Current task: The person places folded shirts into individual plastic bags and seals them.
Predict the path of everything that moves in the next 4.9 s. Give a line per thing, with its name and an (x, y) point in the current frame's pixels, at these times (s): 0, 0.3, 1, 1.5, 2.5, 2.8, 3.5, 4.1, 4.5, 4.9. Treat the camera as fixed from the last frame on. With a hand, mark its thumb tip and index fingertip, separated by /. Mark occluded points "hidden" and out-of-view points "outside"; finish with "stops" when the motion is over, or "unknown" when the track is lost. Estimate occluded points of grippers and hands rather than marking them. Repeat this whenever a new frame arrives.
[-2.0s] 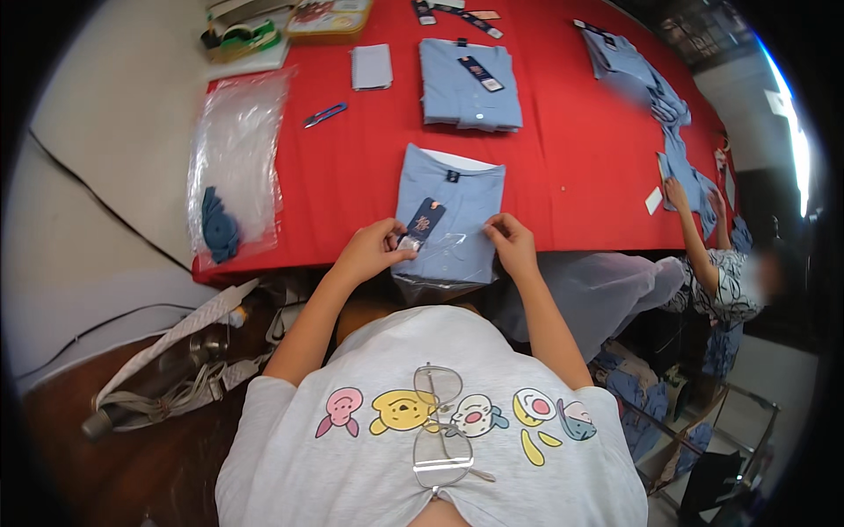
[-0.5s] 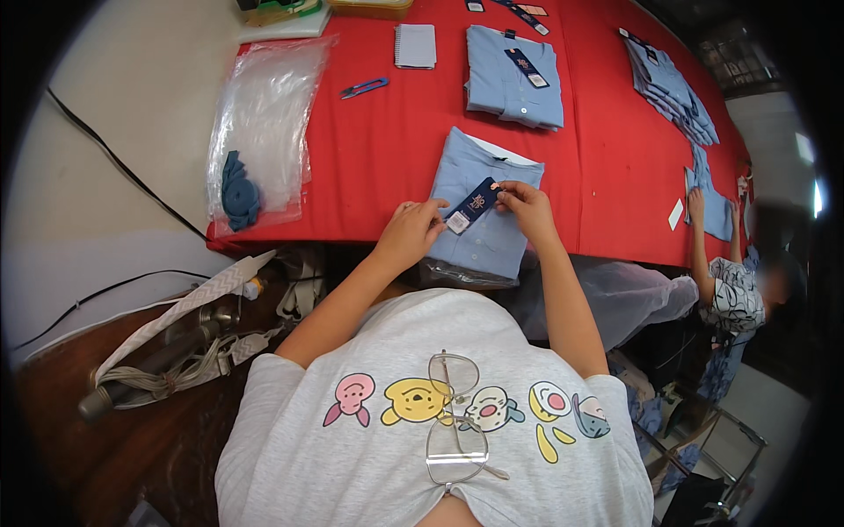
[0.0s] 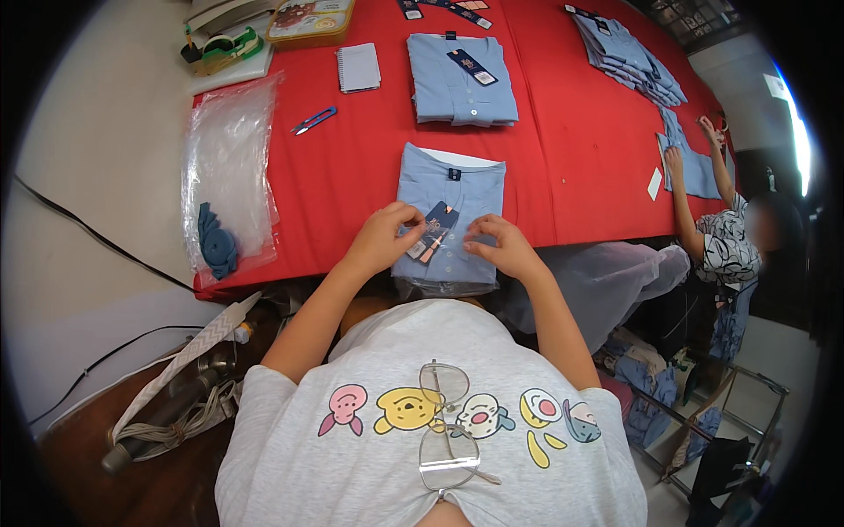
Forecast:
clear plastic bag: (444, 269) (445, 271) (445, 270) (449, 267) (439, 256) (452, 267) (452, 290) (452, 277) (444, 265) (446, 266)
left hand: (420, 229)/(417, 227) (419, 238)/(413, 234) (417, 236)/(414, 234) (417, 226)/(415, 222) (401, 210)/(399, 203) (454, 212)/(453, 184) (455, 234)/(449, 223) (444, 223)/(439, 220) (438, 210)/(432, 201) (415, 257)/(416, 244)
right hand: (465, 245)/(469, 233) (445, 209)/(451, 212) (482, 267)/(485, 261) (500, 248)/(502, 243) (494, 237)/(496, 234) (503, 240)/(499, 244) (467, 303)/(464, 304) (498, 269)/(498, 264) (496, 235)/(509, 204) (472, 231)/(468, 212)

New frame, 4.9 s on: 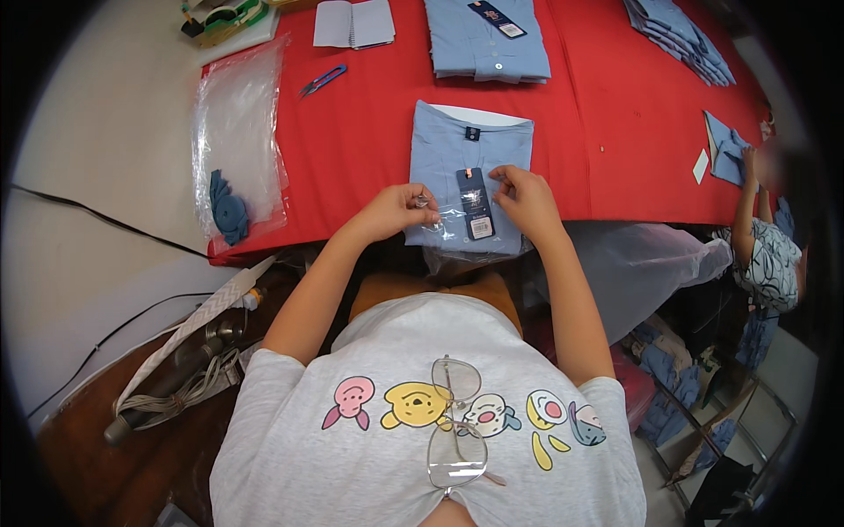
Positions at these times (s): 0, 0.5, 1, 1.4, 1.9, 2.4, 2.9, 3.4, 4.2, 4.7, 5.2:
clear plastic bag: (468, 235) (460, 249) (457, 241) (462, 244) (463, 261) (482, 260) (480, 260) (478, 258) (503, 245) (488, 229) (477, 261)
left hand: (434, 223)/(436, 209) (409, 252)/(406, 248) (408, 220)/(400, 215) (423, 220)/(413, 210) (413, 260)/(412, 247) (459, 247)/(460, 214) (467, 213)/(463, 204) (472, 229)/(469, 221) (479, 218)/(471, 211) (452, 190)/(442, 186) (467, 255)/(465, 244)
right hand: (498, 198)/(495, 177) (491, 209)/(492, 204) (501, 201)/(502, 196) (508, 213)/(509, 207) (507, 241)/(506, 232) (512, 226)/(510, 216) (511, 269)/(508, 254) (514, 262)/(513, 258) (552, 239)/(551, 238) (547, 203)/(552, 187) (496, 267)/(487, 250)

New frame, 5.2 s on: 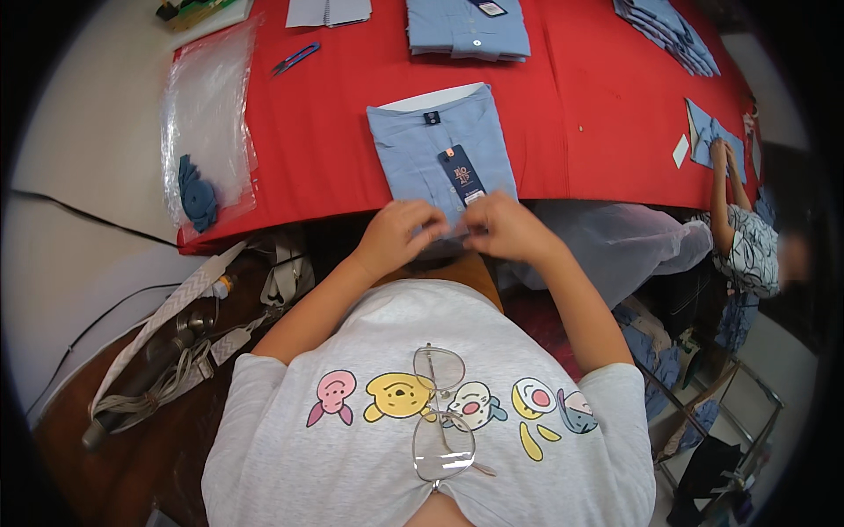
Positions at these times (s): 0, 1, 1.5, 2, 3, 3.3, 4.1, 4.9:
clear plastic bag: (451, 240) (493, 274) (482, 229) (452, 235) (426, 243) (406, 256) (426, 235) (457, 248)
left hand: (441, 234)/(439, 222) (450, 295)/(441, 288) (441, 239)/(443, 242) (393, 239)/(390, 234) (373, 226)/(368, 222) (368, 246)/(368, 240) (387, 215)/(381, 195) (478, 196)/(499, 175)
right hand: (472, 245)/(462, 228) (531, 277)/(529, 268) (522, 206)/(514, 198) (497, 204)/(494, 199) (458, 244)/(459, 220) (434, 253)/(437, 246) (457, 230)/(461, 225) (481, 255)/(479, 249)

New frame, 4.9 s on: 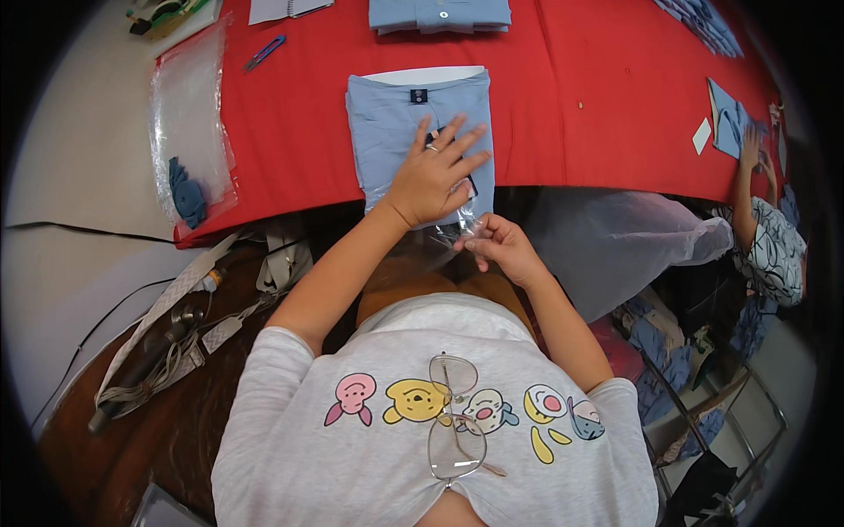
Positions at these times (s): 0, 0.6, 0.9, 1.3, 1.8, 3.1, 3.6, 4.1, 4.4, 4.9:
folded light blue shirt with hang tag: (422, 145) (422, 141) (422, 135) (427, 143) (419, 138) (415, 140) (330, 96) (347, 91) (342, 57) (362, 91)
clear plastic bag: (442, 237) (455, 229) (467, 213) (473, 203) (440, 187) (412, 143) (325, 98) (348, 98) (349, 84) (354, 105)
left hand: (463, 182)/(486, 158) (476, 214)/(478, 210) (478, 211)/(502, 193) (434, 181)/(418, 131) (398, 138)/(381, 135) (363, 111)/(354, 108) (299, 177)/(308, 163) (385, 159)/(392, 118) (369, 120)/(364, 99) (402, 193)/(394, 184)
right hand: (468, 245)/(466, 239) (498, 216)/(492, 209) (508, 189)/(503, 184) (483, 144)/(483, 135) (473, 125)/(473, 121) (459, 100)/(460, 93) (470, 109)/(453, 94) (419, 201)/(398, 175) (420, 202)/(399, 176) (333, 148)/(324, 105)

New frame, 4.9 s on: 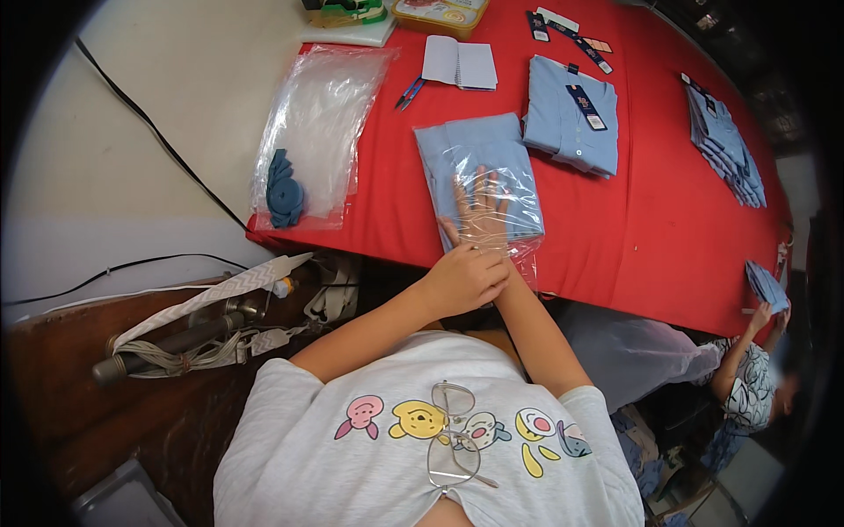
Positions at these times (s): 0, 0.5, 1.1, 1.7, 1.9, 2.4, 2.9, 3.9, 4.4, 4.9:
left hand: (500, 282)/(497, 273) (488, 170)/(492, 139) (515, 203)/(527, 173) (472, 224)/(475, 191) (476, 164)/(477, 137) (477, 165)/(481, 137) (417, 289)/(447, 253) (473, 213)/(484, 187) (495, 205)/(497, 172) (463, 235)/(483, 202)
right hand: (442, 219)/(453, 181) (446, 230)/(486, 192) (529, 304)/(526, 278) (533, 263)/(519, 224) (498, 184)/(495, 146) (480, 170)/(485, 139) (529, 296)/(511, 273) (512, 244)/(510, 251) (516, 239)/(516, 248) (538, 296)/(548, 287)

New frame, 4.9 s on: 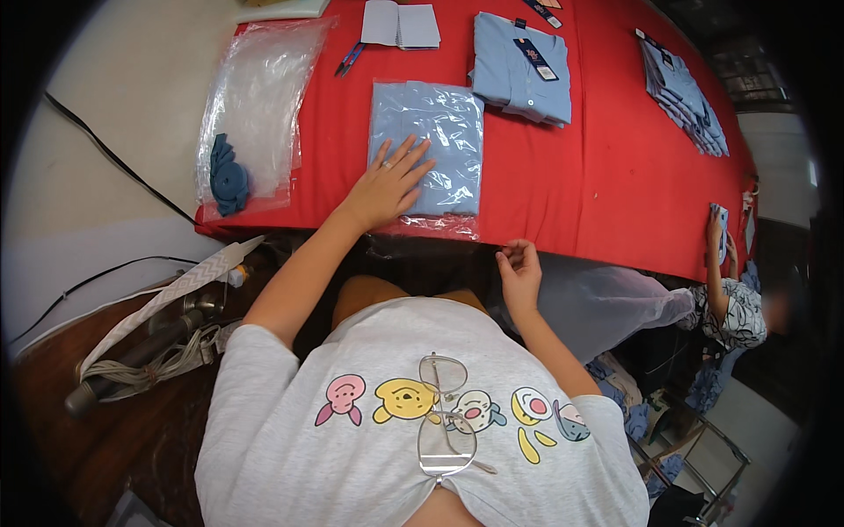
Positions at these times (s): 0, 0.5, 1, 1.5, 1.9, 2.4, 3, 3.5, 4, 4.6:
clear plastic bag: (425, 165) (420, 165) (423, 157) (422, 156) (422, 152) (422, 151) (419, 144) (413, 147) (414, 150) (420, 146)
left hand: (414, 197)/(431, 160) (379, 231)/(395, 212) (386, 190)/(379, 194) (382, 175)/(371, 179) (425, 171)/(438, 141) (437, 161)/(447, 130) (427, 141)/(432, 108) (426, 146)/(429, 114) (425, 151)/(427, 119) (376, 170)/(350, 139)
right hand: (499, 250)/(509, 240) (461, 237)/(452, 215) (468, 187)/(462, 198) (471, 183)/(477, 192) (465, 185)/(475, 158) (426, 208)/(458, 158) (418, 172)/(443, 134) (418, 175)/(439, 135) (418, 177)/(437, 138) (411, 215)/(416, 163)

